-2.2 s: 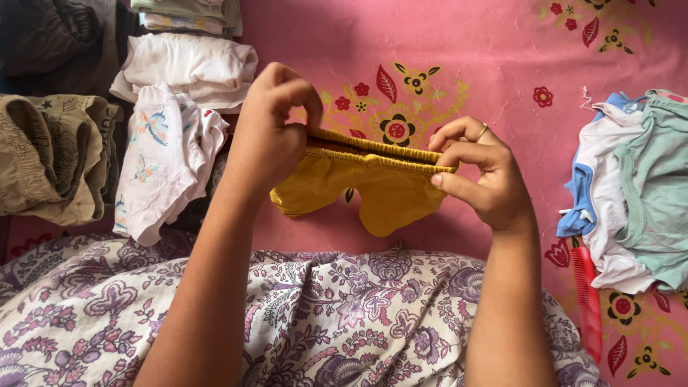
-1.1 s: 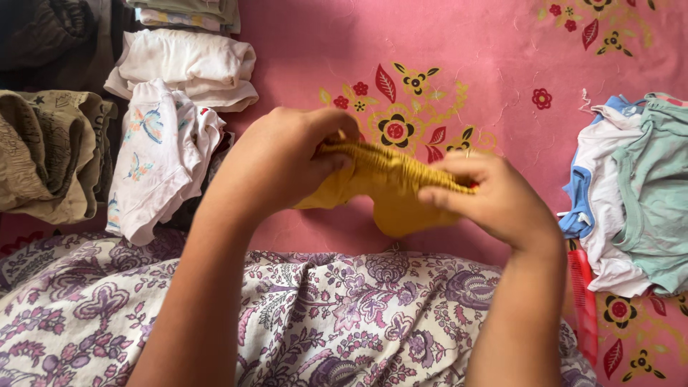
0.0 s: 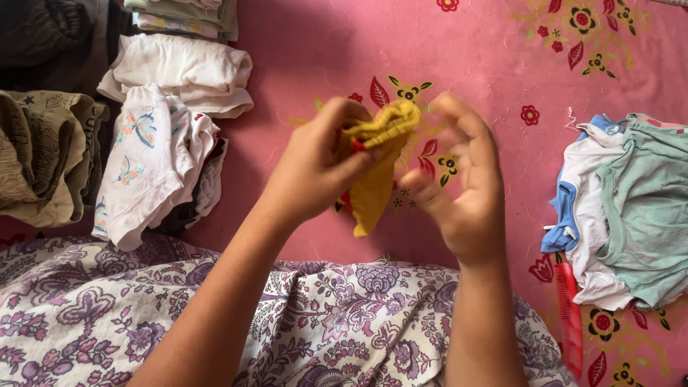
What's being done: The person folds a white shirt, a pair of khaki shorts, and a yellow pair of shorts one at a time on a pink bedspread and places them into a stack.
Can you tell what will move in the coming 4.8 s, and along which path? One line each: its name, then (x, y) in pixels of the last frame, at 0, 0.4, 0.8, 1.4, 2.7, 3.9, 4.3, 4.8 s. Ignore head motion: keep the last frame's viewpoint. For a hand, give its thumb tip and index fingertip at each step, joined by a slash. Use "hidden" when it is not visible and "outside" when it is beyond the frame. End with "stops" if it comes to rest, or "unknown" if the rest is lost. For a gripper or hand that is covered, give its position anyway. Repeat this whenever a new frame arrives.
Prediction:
yellow shorts with red stripes: (374, 161) (413, 202) (431, 155) (432, 172) (449, 173) (495, 77) (385, 171) (403, 198)
left hand: (377, 157)/(364, 123) (350, 115)/(340, 124) (365, 148)/(381, 174) (356, 162)/(370, 169) (361, 169)/(355, 167) (340, 137)/(344, 155) (371, 193)/(359, 159) (358, 212)/(363, 204)
right hand: (416, 177)/(424, 112) (442, 181)/(427, 146) (480, 171)/(487, 138) (497, 178)/(509, 184) (545, 149)/(549, 146) (444, 160)/(455, 141) (401, 224)/(375, 201) (464, 143)/(472, 124)

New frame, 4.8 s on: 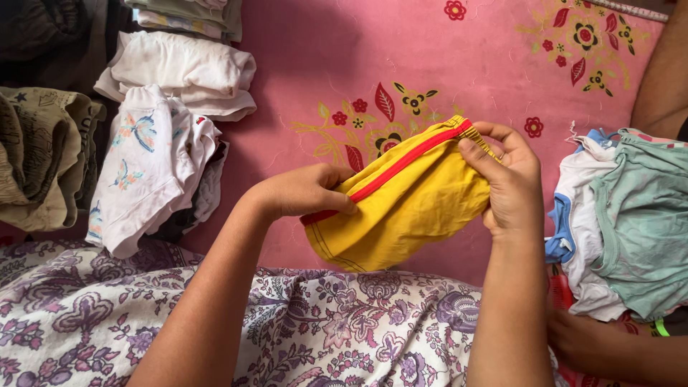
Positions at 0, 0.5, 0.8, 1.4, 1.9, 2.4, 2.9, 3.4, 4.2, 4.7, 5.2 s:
yellow shorts with red stripes: (400, 199) (359, 187) (365, 177) (381, 169) (391, 126) (361, 148) (365, 148) (362, 168) (351, 161) (359, 164) (367, 217)
left hand: (353, 212)/(358, 203) (337, 165)/(317, 155) (334, 162)/(323, 157) (356, 169)/(353, 165) (341, 141)/(348, 123) (321, 164)/(337, 157) (337, 167)/(329, 158) (336, 199)/(324, 184) (346, 174)/(324, 177) (347, 163)/(326, 157) (368, 217)/(393, 169)
right hand: (466, 144)/(474, 125) (407, 155)/(417, 168) (402, 160)/(411, 166) (410, 154)/(403, 142) (414, 159)/(409, 151) (405, 181)/(387, 173) (397, 154)/(394, 155) (388, 185)/(392, 177) (349, 177)/(370, 140) (324, 208)/(359, 140) (377, 230)/(400, 145)

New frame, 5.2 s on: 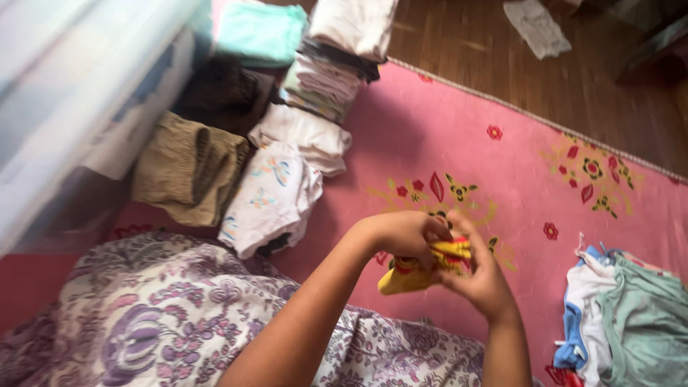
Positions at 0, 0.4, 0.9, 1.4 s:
yellow shorts with red stripes: (425, 267) (354, 288) (353, 246) (295, 196)
left hand: (428, 266)/(446, 235) (359, 248)/(372, 238) (313, 170)/(318, 172) (282, 113)/(277, 130)
right hand: (435, 276)/(454, 218) (365, 286)/(390, 236) (371, 235)/(370, 206) (308, 181)/(334, 163)

